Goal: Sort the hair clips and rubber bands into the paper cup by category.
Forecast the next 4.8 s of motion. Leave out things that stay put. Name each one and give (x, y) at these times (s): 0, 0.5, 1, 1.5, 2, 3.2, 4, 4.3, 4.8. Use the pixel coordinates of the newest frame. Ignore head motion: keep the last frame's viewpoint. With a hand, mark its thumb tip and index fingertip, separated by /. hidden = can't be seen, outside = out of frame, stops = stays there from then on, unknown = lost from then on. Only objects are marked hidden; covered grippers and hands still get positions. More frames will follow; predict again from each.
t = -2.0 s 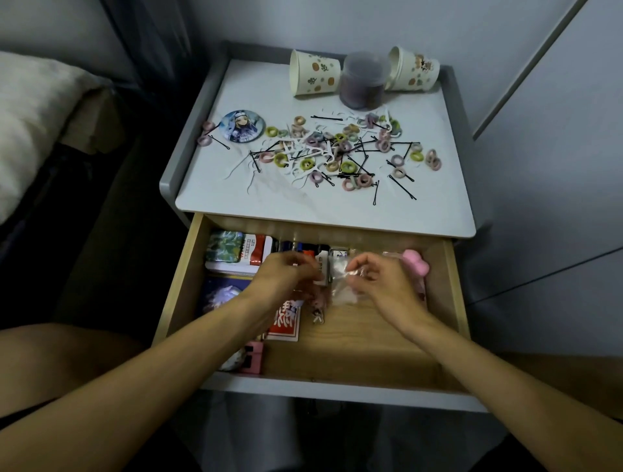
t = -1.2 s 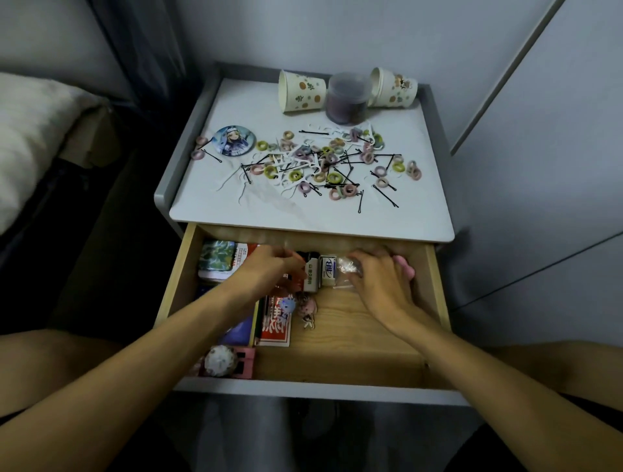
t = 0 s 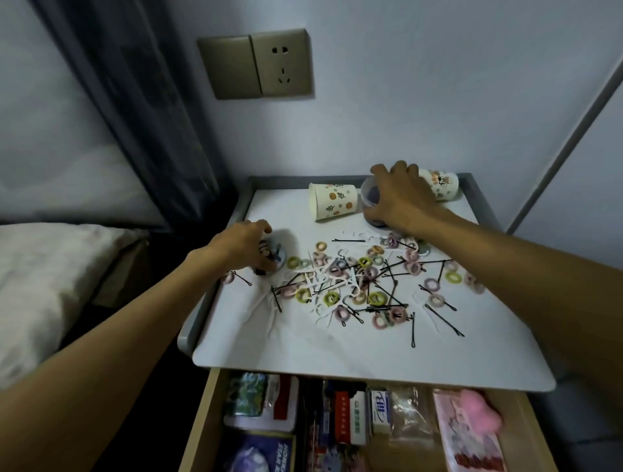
round blue anime badge: (272, 253) (258, 237) (226, 411) (212, 407) (174, 399) (208, 454) outside outside outside
translucent lidded plastic jar: (375, 200) (344, 255) (269, 450) (238, 468) outside outside stops
left hand: (273, 269)/(267, 231) (265, 228)/(250, 235) (220, 409)/(261, 403) (206, 401)/(232, 413) (169, 393)/(171, 402) (185, 412)/(190, 415) (181, 397)/(183, 397) (194, 400)/(199, 399) (297, 283)/(305, 284)
right hand: (368, 211)/(376, 175) (319, 290)/(350, 200) outside/(285, 370) outside/(234, 435) outside outside/(203, 400) outside/(215, 425) outside/(227, 412) (403, 232)/(388, 211)

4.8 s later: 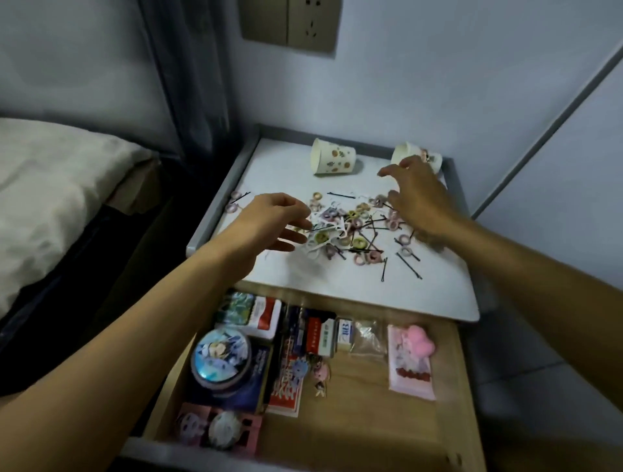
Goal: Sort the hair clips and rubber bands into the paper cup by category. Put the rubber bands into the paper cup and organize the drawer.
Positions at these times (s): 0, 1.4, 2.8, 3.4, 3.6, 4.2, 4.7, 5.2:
paper cup with orange cartoon print: (422, 159) (307, 180) (272, 150) stops
paper cup with leaf and dot print: hidden (388, 193) (342, 250) (344, 250) (343, 250) (342, 253) (344, 255) (346, 260)
bunch of black bobby pins: hidden hidden (407, 250) (408, 244) (392, 256) (394, 259) (409, 238) (396, 272)
left hand: (307, 207)/(311, 212) (323, 202)/(317, 152) (358, 269)/(342, 214) (360, 269)/(344, 214) (361, 270)/(344, 215) (359, 272)/(342, 217) (361, 275)/(344, 220) (365, 282)/(348, 226)
right hand: (391, 191)/(383, 172) (414, 189)/(410, 188) (408, 259)/(414, 250) (424, 248)/(416, 241) (405, 262)/(399, 266) (405, 261)/(405, 260) (415, 247)/(416, 251) (420, 273)/(410, 264)

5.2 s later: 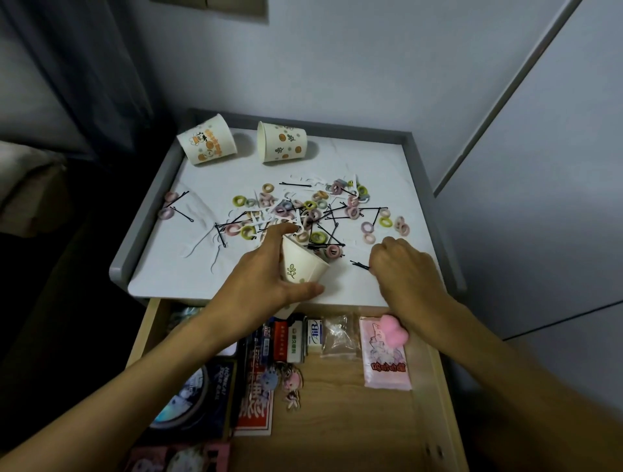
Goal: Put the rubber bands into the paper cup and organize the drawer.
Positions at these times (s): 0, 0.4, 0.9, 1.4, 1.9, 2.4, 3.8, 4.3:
paper cup with leaf and dot print: (301, 264) (306, 268) (299, 258) (293, 250) (296, 252) (296, 253) (303, 283) (295, 270)
bunch of black bobby pins: (360, 266) (316, 264) (303, 266) (296, 258) (300, 262) (300, 262) hidden hidden
black bobby pin: hidden hidden (370, 207) (368, 218) (374, 217) (378, 198) (325, 229) hidden
left hand: (323, 287)/(300, 223) (325, 305)/(310, 221) (324, 296)/(303, 212) (316, 288)/(296, 203) (321, 291)/(301, 205) (319, 292)/(301, 205) (322, 319)/(323, 255) (323, 307)/(315, 243)
right hand: (385, 264)/(375, 255) (325, 257)/(317, 256) (325, 246)/(318, 248) (373, 219)/(370, 212) (381, 227)/(377, 218) (380, 211)/(383, 204) (323, 227)/(322, 229) (330, 258)/(321, 236)

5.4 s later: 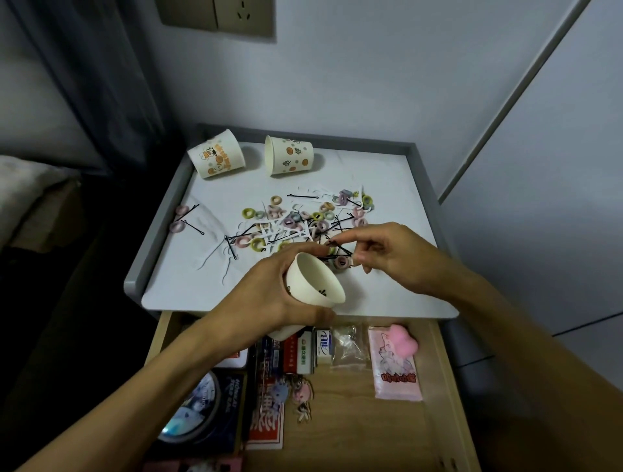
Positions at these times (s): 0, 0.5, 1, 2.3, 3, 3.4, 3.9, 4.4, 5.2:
paper cup with leaf and dot print: (311, 284) (313, 285) (315, 300) (287, 268) (290, 270) stops
black bobby pin: (340, 246) (340, 245) (319, 249) hidden hidden hidden hidden hidden hidden
black bobby pin: hidden hidden hidden hidden hidden hidden (335, 238) (335, 239) (363, 227)
left hand: (337, 317)/(330, 253) (338, 318)/(332, 254) (336, 335)/(342, 262) (307, 300)/(292, 233) (311, 303)/(296, 238) stops
right hand: (353, 254)/(329, 236) (357, 248)/(328, 230) (326, 252)/(319, 248) (336, 248)/(330, 234) (340, 249)/(345, 248) (366, 233)/(358, 228) (345, 246)/(337, 229) (345, 249)/(342, 238) (362, 235)/(368, 236)

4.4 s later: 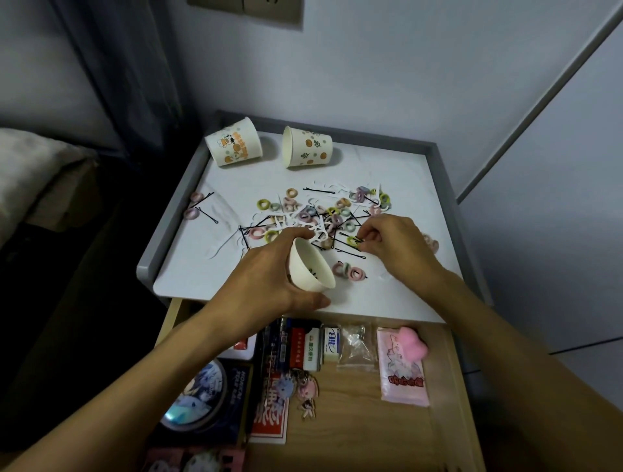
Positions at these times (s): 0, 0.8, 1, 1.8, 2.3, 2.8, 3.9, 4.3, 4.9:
paper cup with leaf and dot print: (310, 267) (311, 266) (310, 265) (313, 269) (306, 263) (306, 264) (298, 253) (296, 251) (260, 229)
black bobby pin: (350, 236) (381, 226) (389, 216) (319, 275) hidden hidden hidden hidden hidden
bunch of black bobby pins: hidden hidden hidden hidden hidden hidden hidden (357, 270) (338, 270)
left hand: (331, 300)/(316, 232) (332, 300)/(317, 231) (332, 300)/(316, 232) (333, 306)/(321, 235) (326, 297)/(311, 226) (326, 298)/(312, 229) (320, 288)/(301, 213) (320, 284)/(298, 210) (289, 254)/(259, 190)
right hand: (360, 247)/(358, 236) (379, 235)/(384, 235) (394, 220)/(396, 226) (324, 253)/(316, 246) (349, 251)/(352, 240) (369, 250)/(358, 239) (336, 282)/(338, 253) (347, 257)/(347, 251) (349, 264)/(347, 263)

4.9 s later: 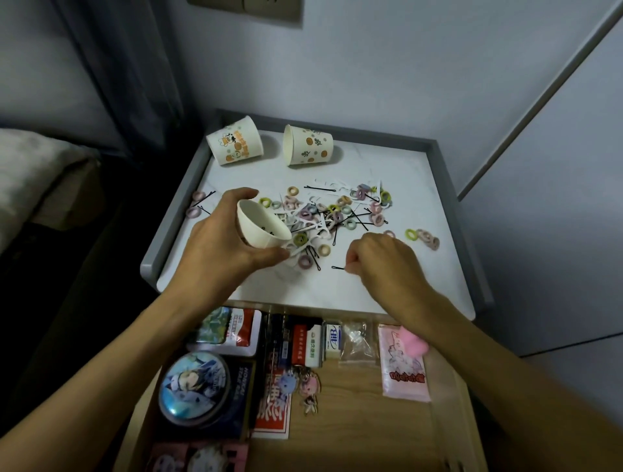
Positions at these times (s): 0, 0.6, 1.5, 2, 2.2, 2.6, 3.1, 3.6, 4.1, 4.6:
paper cup with leaf and dot print: (261, 227) (254, 220) (254, 220) (272, 221) (274, 214) (283, 218) (274, 214) stops
bunch of black bobby pins: (339, 268) (336, 261) (332, 251) (274, 207) (286, 211) (285, 224) hidden hidden hidden hidden
left hand: (290, 252)/(260, 188) (284, 244)/(248, 178) (283, 247)/(251, 178) (298, 257)/(276, 183) (298, 252)/(276, 175) (312, 254)/(284, 174) (303, 251)/(277, 171) stops
right hand: (350, 261)/(348, 260) (308, 247)/(318, 254) (358, 246)/(347, 246) (285, 203)/(274, 201) (290, 195)/(285, 189) (359, 212)/(357, 208) (375, 207)/(377, 199) (390, 192)/(390, 193) (388, 195)/(384, 199) (385, 202)/(380, 199)

